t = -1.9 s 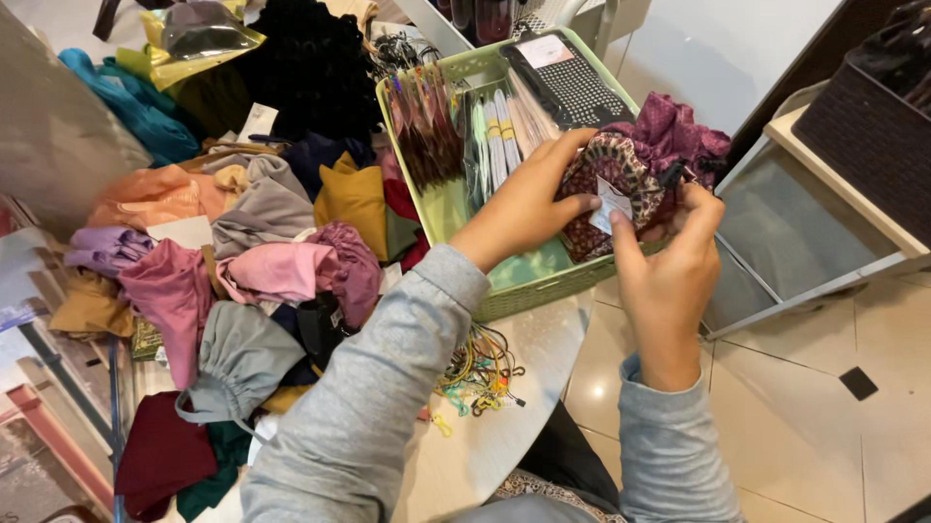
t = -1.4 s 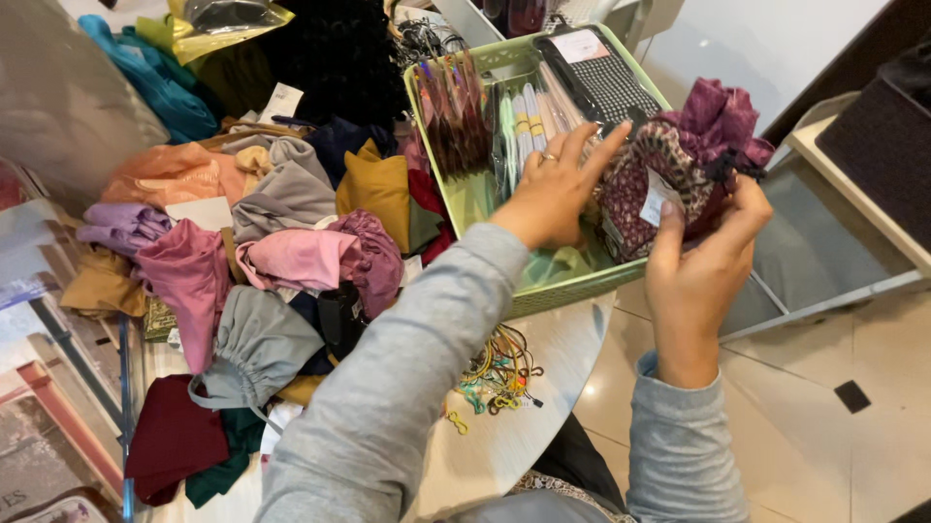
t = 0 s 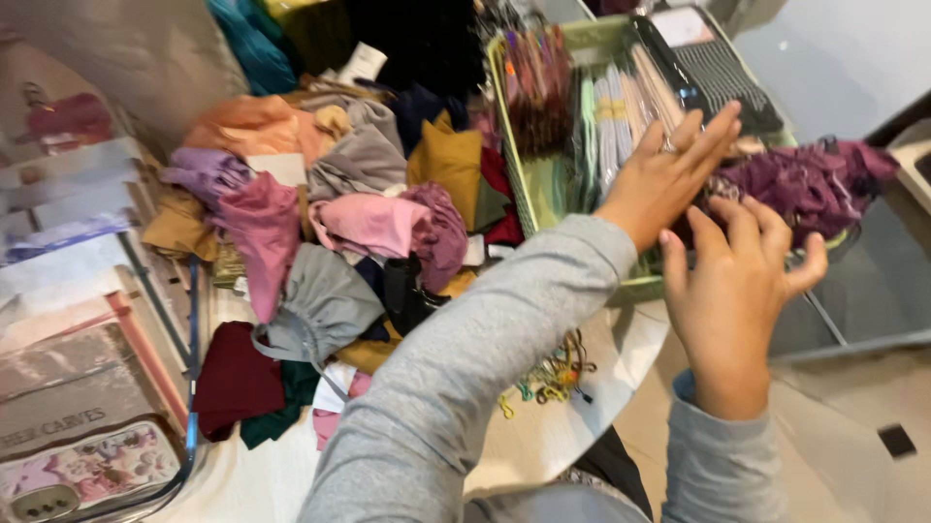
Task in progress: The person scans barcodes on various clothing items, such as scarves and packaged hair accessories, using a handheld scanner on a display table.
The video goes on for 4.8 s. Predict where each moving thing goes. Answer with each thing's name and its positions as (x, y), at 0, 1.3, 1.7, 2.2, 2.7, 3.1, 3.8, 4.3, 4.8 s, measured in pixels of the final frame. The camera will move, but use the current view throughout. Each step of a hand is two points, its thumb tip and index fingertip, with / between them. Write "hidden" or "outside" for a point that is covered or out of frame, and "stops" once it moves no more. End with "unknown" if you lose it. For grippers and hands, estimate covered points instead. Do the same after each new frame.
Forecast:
maroon patterned drawstring pouch: (749, 196) (685, 222) stops
green patterned drawstring pouch: (230, 264) (245, 236) (107, 238) (360, 261) (327, 287) (334, 265) (319, 268) (276, 256) (269, 255)
black handheld barcode scanner: (407, 298) (407, 298) (407, 298) (407, 298) (407, 298) (407, 298) (432, 305) (378, 346) (406, 321)
left hand: (687, 159)/(739, 122) (264, 239)/(214, 233) (73, 262)/(23, 235) (253, 289)/(237, 254) (298, 307)/(288, 267) (316, 285)/(293, 251) (288, 270)/(272, 237) (248, 266)/(219, 239) (240, 268)/(211, 243)
right hand: (670, 236)/(690, 218) (376, 336)/(360, 310) (385, 332)/(371, 303) (425, 242)/(428, 216) (406, 179)/(393, 156) (365, 242)/(373, 211) (453, 347)/(451, 291) (404, 396)/(407, 371) (431, 361)/(424, 355)

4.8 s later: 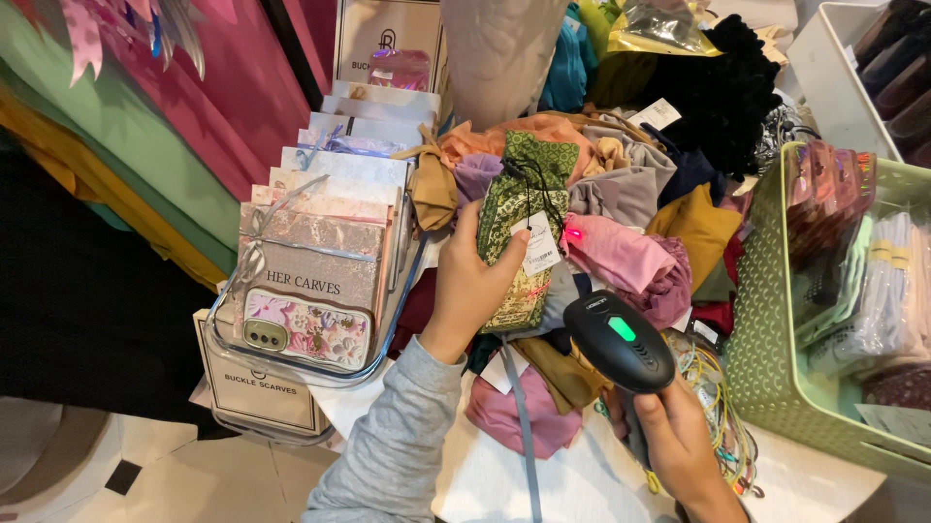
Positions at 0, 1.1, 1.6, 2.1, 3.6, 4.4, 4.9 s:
green patterned drawstring pouch: (524, 232) (525, 234) (524, 236) (538, 242) outside outside outside
black handheld barcode scanner: (621, 346) (642, 349) (605, 338) (597, 347) (610, 347) stops
left hand: (521, 235)/(502, 204) (523, 237)/(504, 207) (521, 234)/(503, 204) (534, 236)/(521, 205) (924, 403)/(925, 316) outside/(896, 385) outside/(918, 370)
right hand: (642, 394)/(617, 384) (663, 405)/(635, 375) (593, 382)/(624, 327) (587, 385)/(621, 331) outside outside outside

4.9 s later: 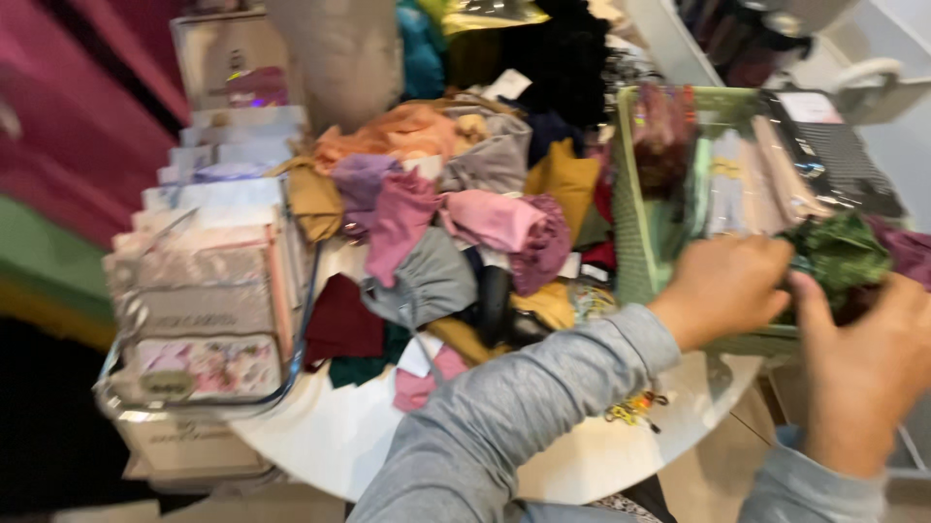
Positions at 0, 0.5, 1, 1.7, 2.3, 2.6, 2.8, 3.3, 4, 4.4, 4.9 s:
green patterned drawstring pouch: (829, 259) (753, 296) stops
black handheld barcode scanner: (502, 312) (502, 312) (485, 309) (492, 305) (498, 306) (502, 308) (501, 309) (509, 316) (512, 342) (510, 311) (554, 288)
holographic packet with yellow bead bracelet: hidden hidden hidden hidden (352, 153) (322, 232) (307, 252) (328, 292) (473, 267) (433, 257) (433, 235)
holographic packet with pink bead bracelet: hidden hidden hidden hidden hidden hidden (330, 214) (348, 233) (326, 246) stops
left hand: (782, 290)/(769, 268) (476, 222)/(467, 192) (375, 243)/(364, 238) (368, 199)/(371, 196) (354, 196)/(344, 151) (323, 227)/(315, 179) (287, 237)/(277, 198) (313, 279)/(304, 278) (480, 277)/(462, 251) (437, 268)/(424, 247) (437, 275)/(413, 234)
right hand: (800, 278)/(868, 287) (613, 293)/(637, 275) (473, 303)/(481, 285) (489, 297)/(493, 291) (500, 298)/(501, 288) (499, 297)/(503, 288) (502, 302)/(509, 286) (532, 356)/(539, 309) (502, 301)/(509, 279) (530, 360)/(535, 315) (569, 339)/(561, 312)

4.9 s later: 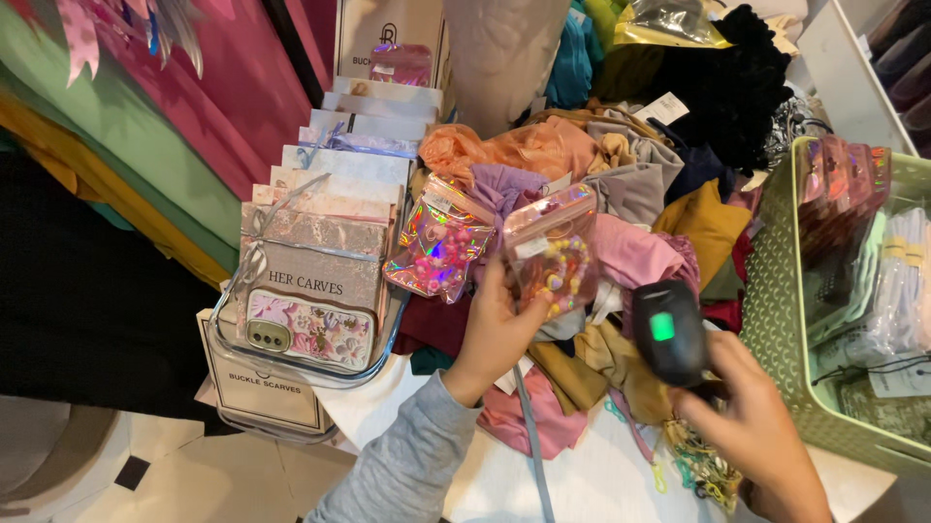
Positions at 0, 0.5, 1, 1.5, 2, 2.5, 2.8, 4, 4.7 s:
black handheld barcode scanner: (671, 337) (656, 358) (683, 367) (685, 372) (687, 372) (660, 347) (680, 353) (692, 355) (620, 361)
holographic packet with yellow bead bracelet: (553, 254) (570, 254) (573, 255) (572, 256) (540, 237) (525, 235) (529, 237) (534, 233) (521, 235)
left hand: (548, 296)/(532, 249) (554, 292)/(550, 260) (554, 294)/(552, 261) (553, 293)/(552, 265) (523, 284)/(509, 260) (510, 273)/(495, 242) (509, 275)/(498, 239) (513, 277)/(500, 242) (520, 271)/(493, 244)
right hand: (674, 394)/(668, 363) (649, 396)/(641, 415) (673, 414)/(647, 390) (671, 423)/(646, 395) (667, 426)/(645, 406) (637, 388)/(625, 383) (657, 398)/(636, 370) (660, 399)/(635, 367) (597, 386)/(613, 331)

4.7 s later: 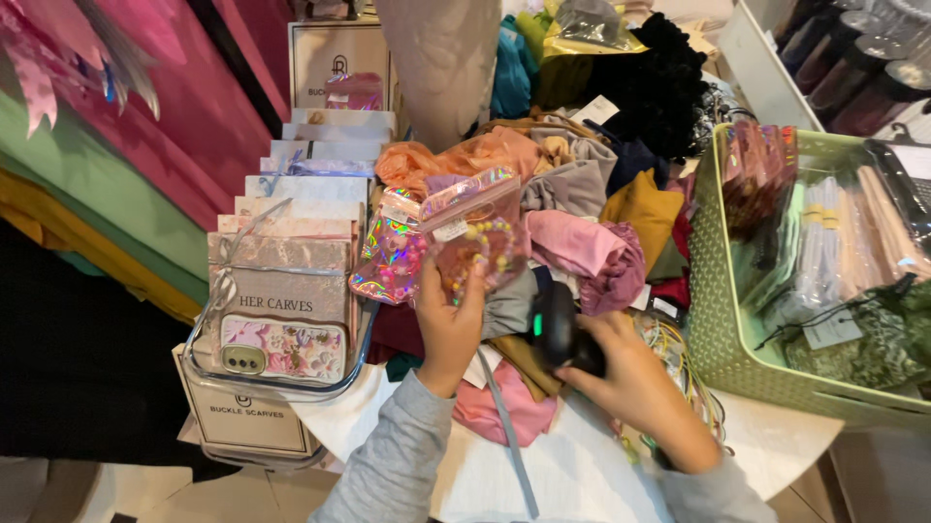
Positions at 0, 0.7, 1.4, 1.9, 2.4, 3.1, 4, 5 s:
black handheld barcode scanner: (561, 334) (792, 369) (792, 369) (792, 369) (792, 369) (792, 369) (792, 369) (574, 306)
holographic packet with yellow bead bracelet: (474, 235) (700, 311) outside (747, 201) (750, 202) (761, 192) stops
holographic packet with pink bead bracelet: (390, 250) (390, 250) (390, 250) (390, 250) (390, 250) (390, 250) (494, 227) (511, 227)
left hand: (478, 269)/(451, 247) (697, 341)/(677, 289) (837, 348)/(764, 266) (803, 340)/(735, 268) (771, 328)/(722, 260) (709, 301)/(708, 239) (477, 230)/(452, 217) (510, 275)/(493, 255)
right hand: (564, 370)/(575, 318) (697, 335)/(721, 306) (912, 228)/outside (713, 251)/(749, 234) (732, 272)/(730, 232) (723, 283)/(735, 242) (502, 277)/(514, 240) (608, 352)/(604, 347)

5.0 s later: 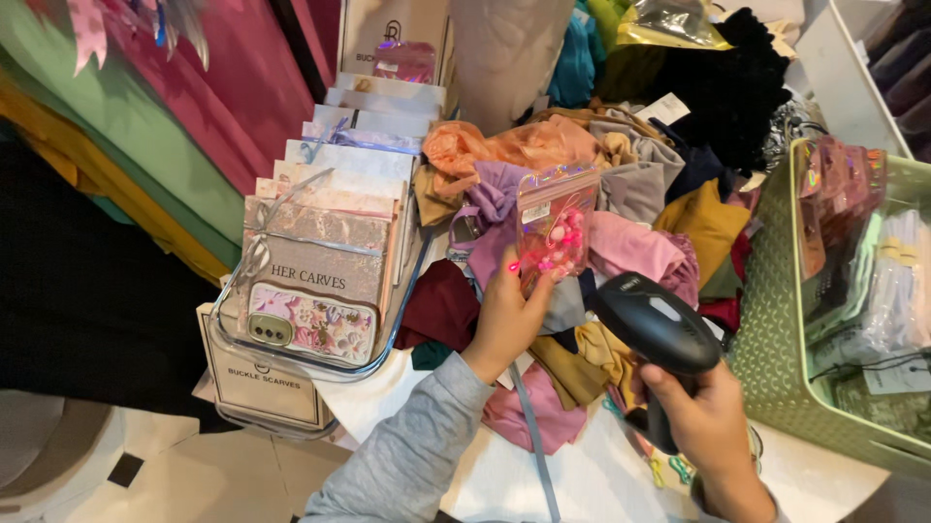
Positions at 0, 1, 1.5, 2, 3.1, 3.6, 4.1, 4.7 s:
black handheld barcode scanner: (658, 328) (661, 304) (632, 318) (787, 379) stops
holographic packet with pink bead bracelet: (556, 225) (563, 229) (545, 227) (713, 262) (870, 218) (848, 238) (830, 233) (842, 241)
left hand: (552, 275)/(535, 252) (555, 278)/(536, 247) (562, 276)/(530, 239) (712, 314)/(690, 263) (807, 339)/(823, 276) (802, 342)/(824, 276) (804, 338)/(828, 266) (443, 226)/(441, 229)
right hand: (647, 369)/(641, 362) (638, 347)/(628, 343) (585, 361)/(615, 308) (713, 360)/(700, 343) (812, 265)/(849, 255) (794, 306)/(802, 281) (786, 290)/(790, 281) (736, 301)/(744, 271)

